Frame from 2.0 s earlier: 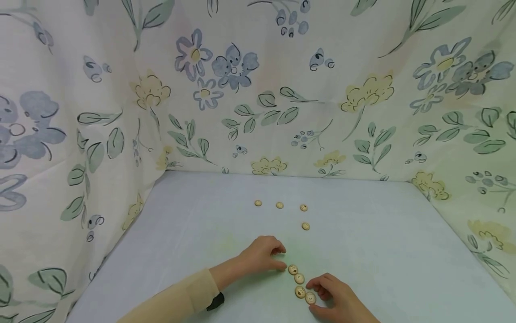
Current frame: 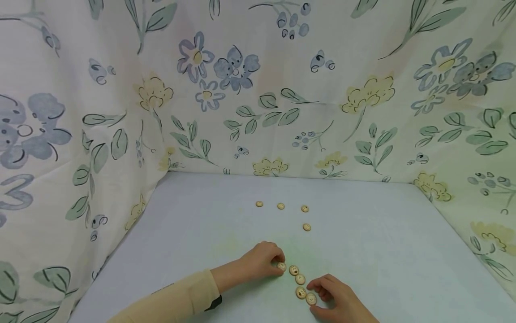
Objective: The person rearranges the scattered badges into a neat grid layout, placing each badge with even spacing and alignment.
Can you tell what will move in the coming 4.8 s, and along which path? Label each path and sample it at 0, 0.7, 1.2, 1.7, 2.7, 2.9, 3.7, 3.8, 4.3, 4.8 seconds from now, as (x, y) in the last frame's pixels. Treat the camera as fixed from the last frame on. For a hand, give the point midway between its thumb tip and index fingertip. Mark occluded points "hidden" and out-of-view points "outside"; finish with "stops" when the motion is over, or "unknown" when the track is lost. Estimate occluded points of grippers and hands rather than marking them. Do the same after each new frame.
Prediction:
round wooden badge: (281, 266) (281, 266) (281, 266) (281, 266) (282, 241) (282, 235) (284, 225) stops
left hand: (283, 269) (283, 269) (283, 269) (283, 268) (283, 244) (283, 238) (284, 226) stops

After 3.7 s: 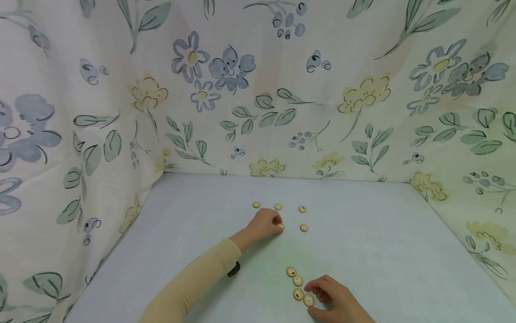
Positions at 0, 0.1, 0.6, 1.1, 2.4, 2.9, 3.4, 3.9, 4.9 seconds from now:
left hand: (281, 228) (281, 227) (280, 226) (278, 228) (286, 264) (292, 273) (292, 278) stops

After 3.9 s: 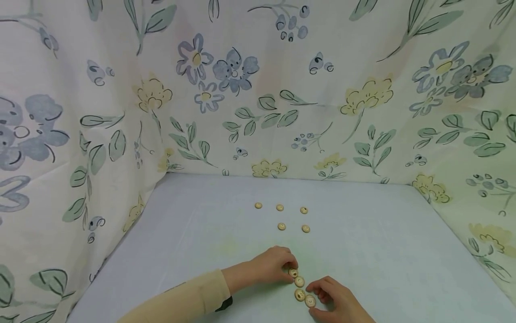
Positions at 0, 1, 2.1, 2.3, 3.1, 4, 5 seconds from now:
round wooden badge with dark mark: (293, 272) (292, 272) (272, 260) (266, 253) (258, 227) (255, 223) (255, 223)
left hand: (295, 278) (294, 277) (273, 264) (266, 256) (259, 231) (256, 226) (256, 225)

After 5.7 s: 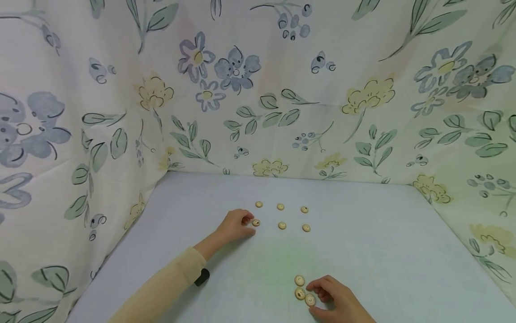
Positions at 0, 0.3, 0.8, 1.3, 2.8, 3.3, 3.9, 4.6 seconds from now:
left hand: (254, 227) (259, 234) (274, 251) (290, 272) (301, 282) stops

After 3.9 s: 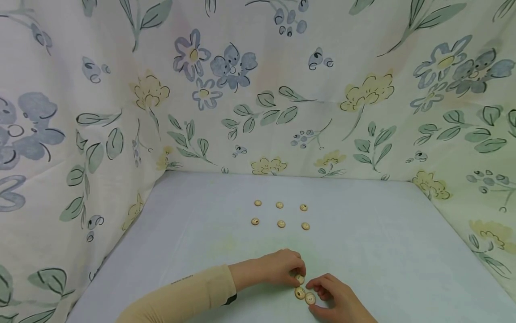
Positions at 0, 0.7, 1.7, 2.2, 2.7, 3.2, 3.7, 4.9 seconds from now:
round wooden badge: (300, 279) (300, 276) (310, 247) stops
left hand: (301, 283) (301, 279) (310, 249) (310, 248) (309, 248) (305, 260) (305, 281) (303, 299)

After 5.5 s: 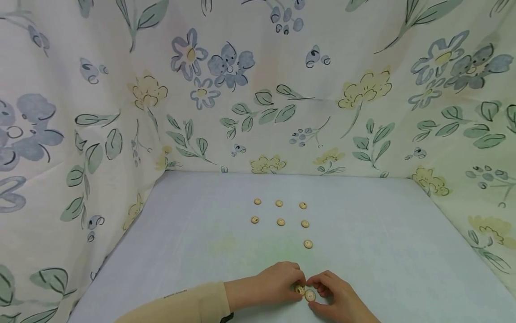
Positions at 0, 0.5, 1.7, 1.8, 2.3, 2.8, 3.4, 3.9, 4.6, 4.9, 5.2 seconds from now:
round wooden badge with dark mark: (300, 290) (299, 290) (292, 278) (291, 274) (283, 255) (281, 244) stops
left hand: (303, 296) (302, 295) (295, 282) (293, 277) (284, 257) (282, 246) (282, 243) (282, 244) (280, 246) (283, 251) (291, 263)

